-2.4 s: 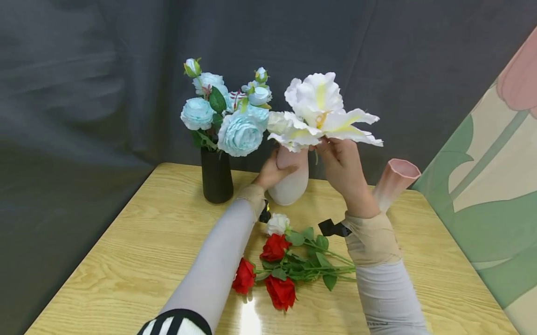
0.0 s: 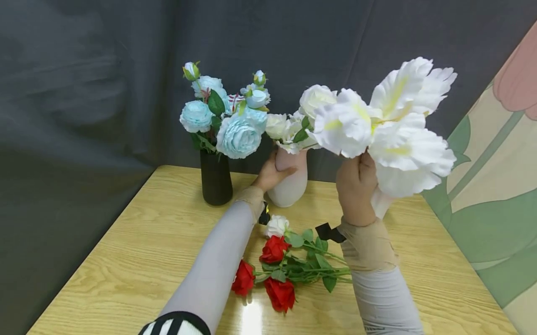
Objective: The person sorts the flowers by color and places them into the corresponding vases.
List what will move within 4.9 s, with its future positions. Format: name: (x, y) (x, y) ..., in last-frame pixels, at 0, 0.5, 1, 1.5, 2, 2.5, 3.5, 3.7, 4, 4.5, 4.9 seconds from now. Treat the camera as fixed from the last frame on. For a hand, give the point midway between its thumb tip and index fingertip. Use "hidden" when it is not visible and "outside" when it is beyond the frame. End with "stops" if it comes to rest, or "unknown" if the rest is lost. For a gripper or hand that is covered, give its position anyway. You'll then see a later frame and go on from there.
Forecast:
white iris with yellow streaks: (388, 128) (403, 130) (397, 139) (378, 119) (357, 122) (346, 123) (323, 123) (320, 128) (316, 129) stops
right hand: (355, 151) (364, 144) (361, 149) (350, 136) (338, 133) (334, 145) (318, 138) (315, 145) (314, 146) (312, 149) (339, 154)

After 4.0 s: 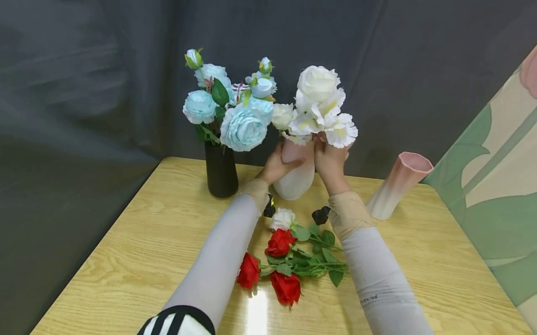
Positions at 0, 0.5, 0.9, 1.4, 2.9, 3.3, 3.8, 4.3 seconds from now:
right hand: (322, 137) (320, 140) (348, 146) (349, 175) (336, 240) (340, 247) (340, 250) (341, 241)

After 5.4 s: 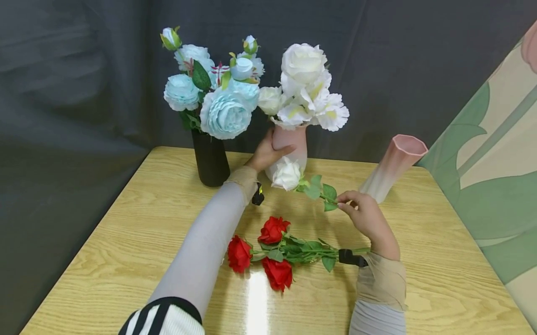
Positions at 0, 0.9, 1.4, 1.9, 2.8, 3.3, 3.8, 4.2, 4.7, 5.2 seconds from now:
white rose with leafy stem: (287, 174) (307, 156) (312, 152) (301, 148) (294, 89) (294, 91) (326, 71) (321, 76) (362, 72) (357, 68)
right hand: (343, 203) (344, 186) (340, 180) (330, 171) (321, 124) (318, 115) (324, 107) (327, 103) (322, 103) (322, 110)

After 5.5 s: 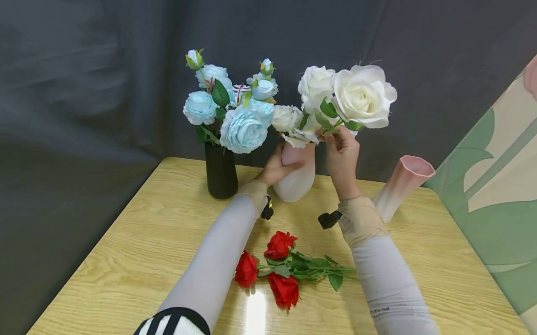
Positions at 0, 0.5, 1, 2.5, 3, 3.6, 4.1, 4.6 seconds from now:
white rose with leafy stem: (364, 97) (360, 99) (326, 98) stops
left hand: (302, 151) (301, 151) (301, 150) (301, 151) (293, 159) (301, 190) (336, 189) (363, 178)
right hand: (330, 131) (328, 137) (321, 142) (352, 144) (382, 157) (407, 189) (371, 214) (347, 236)

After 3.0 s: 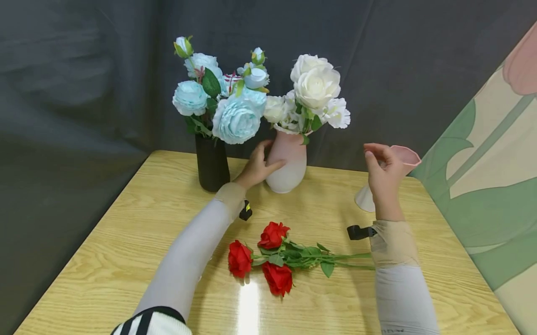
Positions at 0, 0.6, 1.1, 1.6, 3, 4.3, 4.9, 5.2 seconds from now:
red rose with leafy stem: (240, 259) (240, 259) (240, 259) (240, 259) (240, 259) (240, 259) (240, 259) (245, 245)
left hand: (285, 151) (294, 181) (327, 180) (353, 169) (388, 175) (396, 171) (392, 176) (388, 176)
right hand: (372, 147) (395, 178) (361, 202) (338, 224) (338, 257) stops

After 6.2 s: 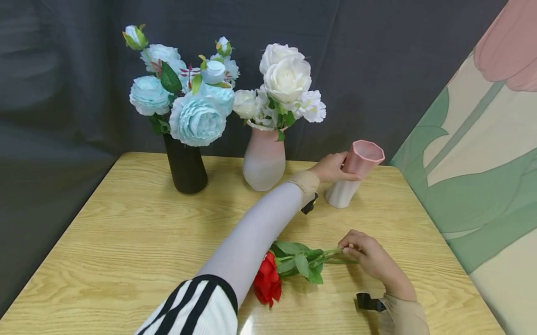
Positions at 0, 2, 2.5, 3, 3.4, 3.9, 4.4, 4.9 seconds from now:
red rose with leafy stem: (266, 270) (308, 164) (337, 146) (391, 122) (396, 109) (469, 47) (392, 110) (385, 114)
right hand: (347, 250) (387, 161) (393, 143) (387, 142) (382, 141) (382, 143) (381, 147) (394, 155)

